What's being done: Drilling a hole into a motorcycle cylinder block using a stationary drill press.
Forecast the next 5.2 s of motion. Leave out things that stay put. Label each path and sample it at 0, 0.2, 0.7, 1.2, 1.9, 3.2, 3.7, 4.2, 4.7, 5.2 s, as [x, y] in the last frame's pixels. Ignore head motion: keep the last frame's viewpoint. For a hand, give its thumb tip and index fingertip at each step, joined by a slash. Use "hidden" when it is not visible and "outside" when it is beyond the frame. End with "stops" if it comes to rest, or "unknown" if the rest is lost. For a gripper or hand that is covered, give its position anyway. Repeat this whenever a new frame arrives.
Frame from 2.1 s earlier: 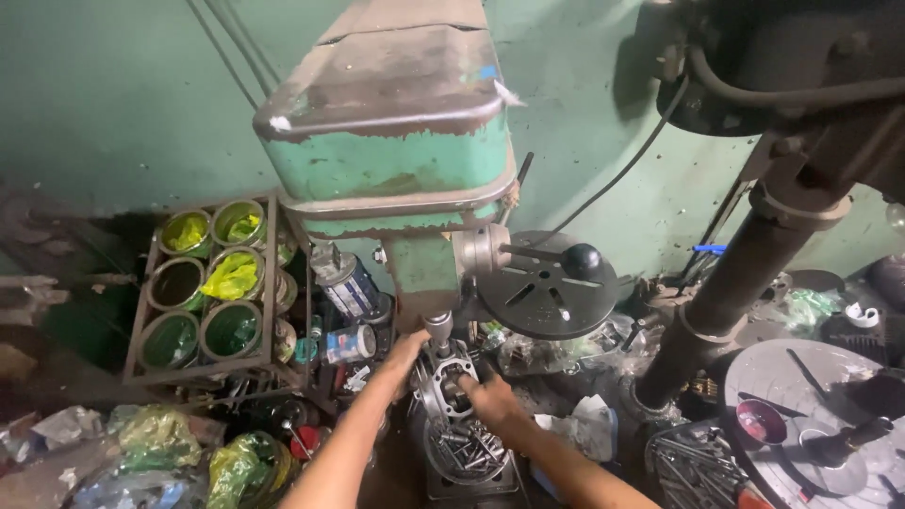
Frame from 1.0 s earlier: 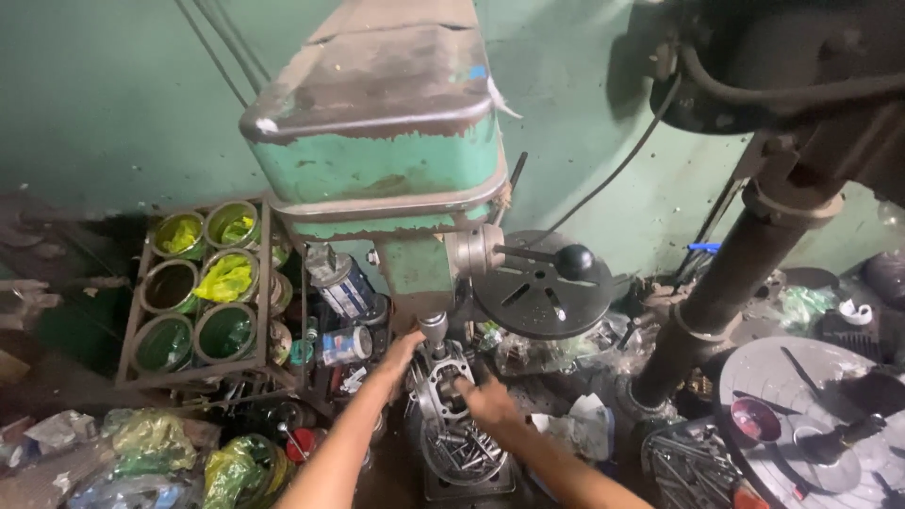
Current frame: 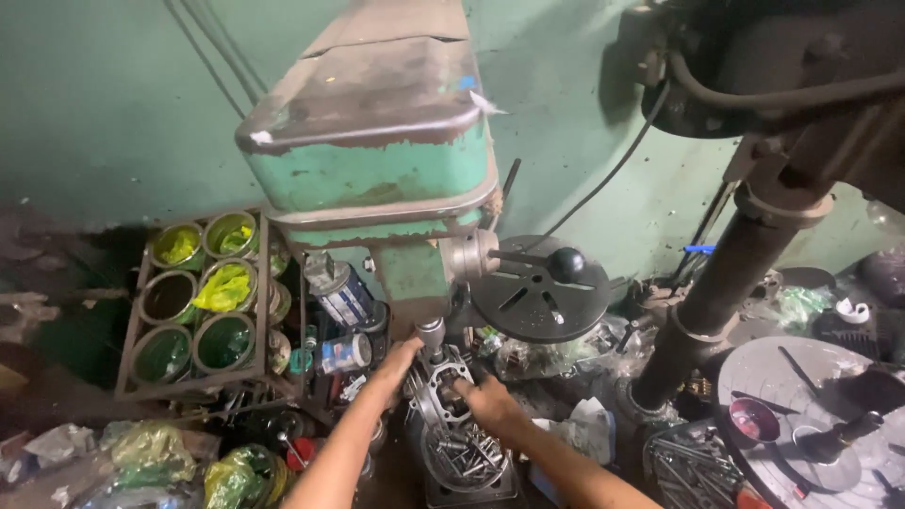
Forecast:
right hand: [456, 381]/[457, 385] [456, 379]/[453, 390] [455, 380]/[476, 372] [457, 380]/[472, 376] [457, 381]/[483, 380] [456, 379]/[478, 381] [455, 384]/[472, 374] [456, 381]/[482, 376] [454, 379]/[479, 368] [456, 382]/[482, 377]

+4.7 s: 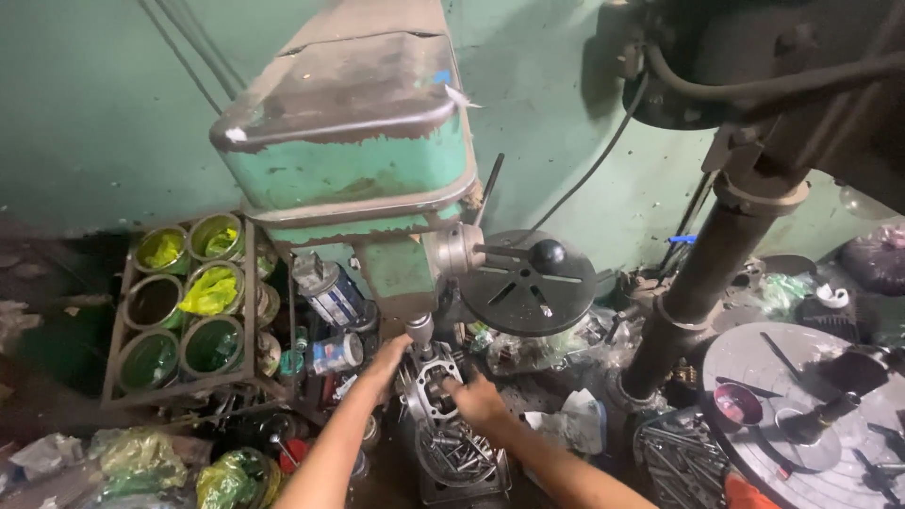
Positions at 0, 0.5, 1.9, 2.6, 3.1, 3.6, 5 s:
left hand: [416, 334]/[421, 337] [410, 339]/[412, 342] [413, 345]/[412, 345] [413, 346]/[403, 351] [412, 344]/[411, 351] [406, 345]/[404, 362] [413, 343]/[411, 354]
right hand: [444, 377]/[469, 365] [446, 379]/[473, 374] [449, 378]/[451, 385] [448, 383]/[463, 388] [447, 383]/[458, 376] [445, 383]/[457, 382] [445, 382]/[463, 367]

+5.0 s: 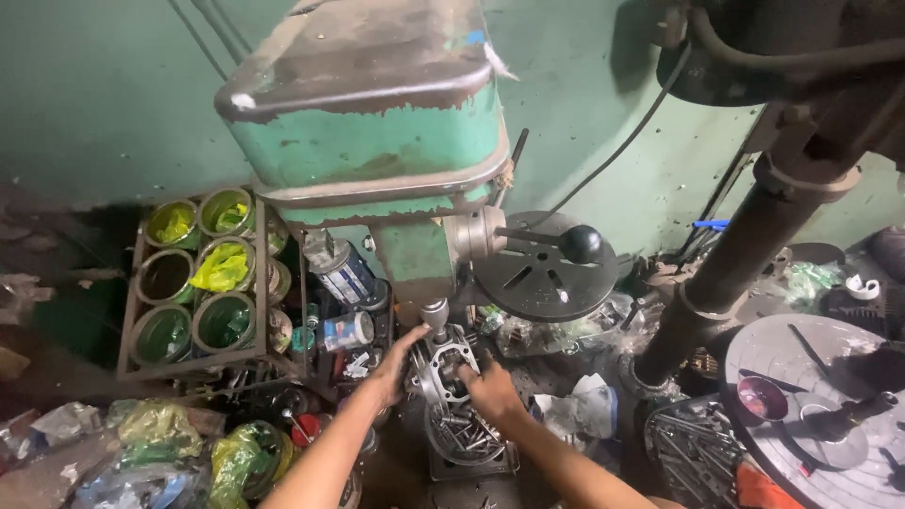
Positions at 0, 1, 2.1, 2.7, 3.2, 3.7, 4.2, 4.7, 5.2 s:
right hand: [459, 365]/[477, 350] [459, 368]/[486, 352] [460, 366]/[463, 366] [460, 366]/[489, 352] [458, 366]/[490, 355] [457, 370]/[467, 360] [457, 369]/[488, 356] [458, 368]/[480, 356] [456, 369]/[469, 367]

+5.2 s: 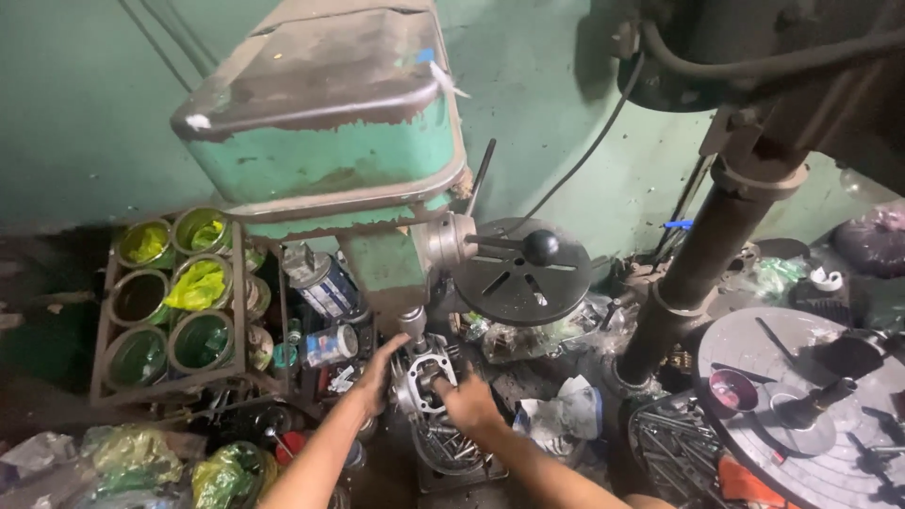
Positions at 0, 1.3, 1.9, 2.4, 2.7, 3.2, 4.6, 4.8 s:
left hand: [408, 336]/[407, 341] [408, 336]/[412, 343] [408, 335]/[419, 340] [408, 336]/[406, 341] [407, 336]/[403, 339] [407, 336]/[397, 343] [406, 337]/[389, 346] [406, 336]/[390, 345]
right hand: [438, 380]/[452, 378] [440, 379]/[470, 363] [438, 379]/[464, 365] [439, 380]/[470, 367] [439, 381]/[457, 378] [426, 383]/[454, 336] [427, 381]/[464, 352] [429, 380]/[449, 349]

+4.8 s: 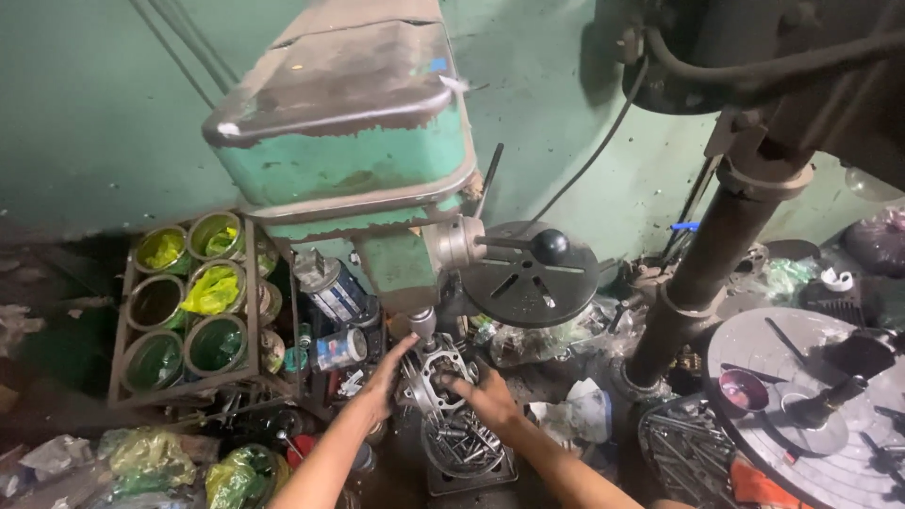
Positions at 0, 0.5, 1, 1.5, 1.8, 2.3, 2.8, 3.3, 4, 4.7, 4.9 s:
left hand: [415, 335]/[399, 346] [415, 338]/[405, 347] [416, 337]/[407, 347] [416, 336]/[403, 346] [415, 336]/[408, 346] [419, 337]/[409, 344] [415, 336]/[406, 343] [415, 336]/[419, 348] stops
right hand: [438, 378]/[457, 348] [444, 378]/[467, 354] [446, 375]/[473, 358] [446, 374]/[474, 356] [444, 373]/[473, 356] [444, 376]/[476, 358] stops

